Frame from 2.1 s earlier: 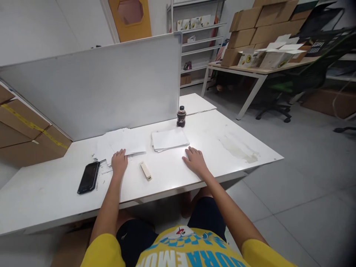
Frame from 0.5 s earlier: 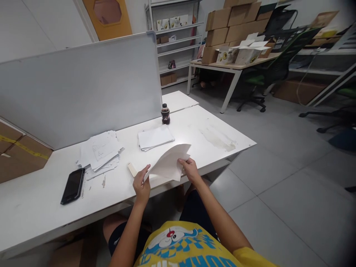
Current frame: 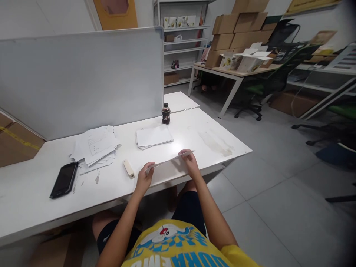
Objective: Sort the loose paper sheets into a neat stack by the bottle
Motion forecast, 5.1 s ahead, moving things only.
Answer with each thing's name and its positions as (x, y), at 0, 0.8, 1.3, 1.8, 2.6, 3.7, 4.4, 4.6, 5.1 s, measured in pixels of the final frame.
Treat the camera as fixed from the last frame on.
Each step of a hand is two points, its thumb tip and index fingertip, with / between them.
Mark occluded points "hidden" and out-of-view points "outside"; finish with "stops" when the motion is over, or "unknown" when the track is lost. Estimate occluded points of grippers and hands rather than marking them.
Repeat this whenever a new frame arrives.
white paper sheets with punched holes: (169, 162) (169, 162) (146, 191) (150, 178) (153, 171) (153, 178) (158, 138) (154, 134) (156, 131)
left hand: (155, 165)/(154, 162) (154, 169)/(154, 164) (118, 188)/(115, 181) (129, 182)/(128, 174) (134, 174)/(128, 162) (135, 173)/(133, 162) (135, 173)/(127, 161) (135, 173)/(129, 161) (137, 148)/(135, 140)
right hand: (181, 153)/(181, 150) (183, 154)/(181, 150) (166, 179)/(163, 175) (167, 172)/(165, 158) (170, 167)/(169, 154) (170, 167)/(167, 157) (172, 137)/(174, 128) (167, 134)/(169, 127) (172, 132)/(176, 124)

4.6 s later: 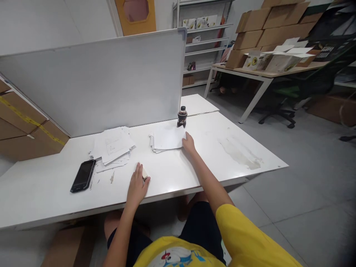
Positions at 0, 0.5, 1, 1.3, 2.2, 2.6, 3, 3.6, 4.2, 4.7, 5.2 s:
creased white paper sheets: hidden hidden hidden hidden hidden hidden (118, 143) (120, 147) (116, 147) (135, 157) (173, 173)
left hand: (148, 177)/(143, 164) (152, 151)/(150, 143) (151, 133)/(150, 131) (151, 137)/(150, 136) (163, 150)/(154, 139) (157, 148)/(156, 141) (119, 156)/(119, 153) (117, 158)/(117, 156) (121, 155)/(121, 153) (125, 170)/(126, 167) (157, 182)/(160, 177)
right hand: (183, 139)/(186, 131) (188, 137)/(193, 129) (182, 136)/(186, 132) (183, 136)/(186, 131) (183, 134)/(185, 130) (184, 137)/(185, 132) (193, 136)/(190, 135) (193, 147)/(191, 145) (192, 145)/(191, 144) (188, 153)/(186, 149) (190, 162)/(189, 155)

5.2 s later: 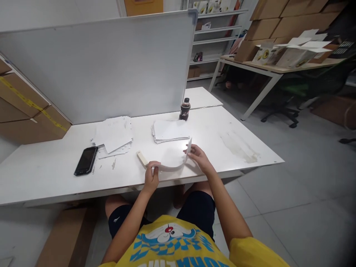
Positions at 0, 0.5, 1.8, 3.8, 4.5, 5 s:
creased white paper sheets: (171, 161) (187, 152) (165, 176) (168, 129) (170, 131) (169, 133)
left hand: (156, 168)/(159, 165) (165, 168)/(163, 159) (154, 197)/(149, 184) (163, 144)/(155, 131) (152, 142)/(148, 132) (125, 148)/(125, 147)
right hand: (189, 152)/(188, 145) (202, 156)/(202, 150) (191, 168)/(186, 164) (186, 132)/(187, 127) (189, 134)/(187, 130) (191, 137)/(189, 133)

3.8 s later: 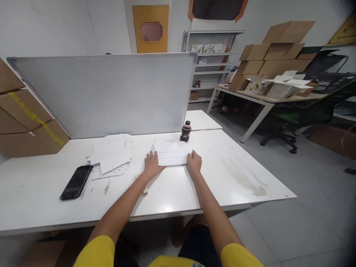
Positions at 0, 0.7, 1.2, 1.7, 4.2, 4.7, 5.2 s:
plain white paper sheets: hidden hidden (113, 154) (109, 149) (183, 190) (191, 181) (188, 199)
left hand: (164, 166)/(156, 152) (152, 163)/(150, 152) (123, 169)/(123, 167) (112, 159)/(111, 154) (161, 182)/(160, 179) (165, 186)/(165, 181) (169, 194)/(167, 189)
right hand: (188, 155)/(190, 150) (192, 157)/(190, 153) (194, 162)/(191, 156) (194, 167)/(192, 160) (201, 176)/(199, 176) (212, 177)/(211, 172) (210, 188)/(213, 181)

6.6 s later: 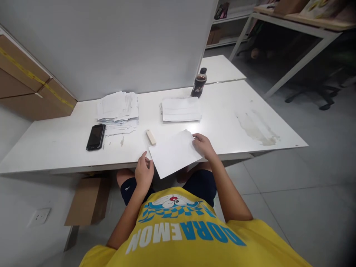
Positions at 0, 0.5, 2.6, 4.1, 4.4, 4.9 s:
plain white paper sheets: (175, 154) (173, 151) (181, 109) stops
left hand: (150, 160)/(146, 151) (150, 160)/(157, 152) (120, 119)/(118, 113) (114, 116)/(112, 113) (120, 120)/(111, 114) (117, 116)/(113, 115)

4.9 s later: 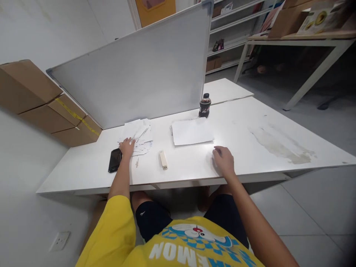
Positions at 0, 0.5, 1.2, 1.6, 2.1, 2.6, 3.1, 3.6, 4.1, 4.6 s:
bunch of white paper sheets: (135, 132) (145, 147) (186, 178) (195, 173) (202, 166) (201, 164) (207, 166) (204, 175) (190, 182) (186, 180)
left hand: (135, 139)/(132, 138) (146, 160)/(151, 158) (169, 180)/(171, 169) (178, 173)/(179, 168) (181, 160)/(189, 155) (179, 163)/(177, 152) (188, 165)/(184, 156) (181, 174)/(182, 170) (155, 170)/(154, 163) (167, 164)/(169, 154)
right hand: (215, 151)/(213, 149) (214, 152)/(212, 152) (211, 173)/(208, 165) (223, 166)/(220, 160) (230, 163)/(224, 160) (225, 160)/(222, 158) (227, 163)/(225, 162) (222, 170)/(223, 166) (214, 185)/(209, 171) (208, 184)/(206, 165)

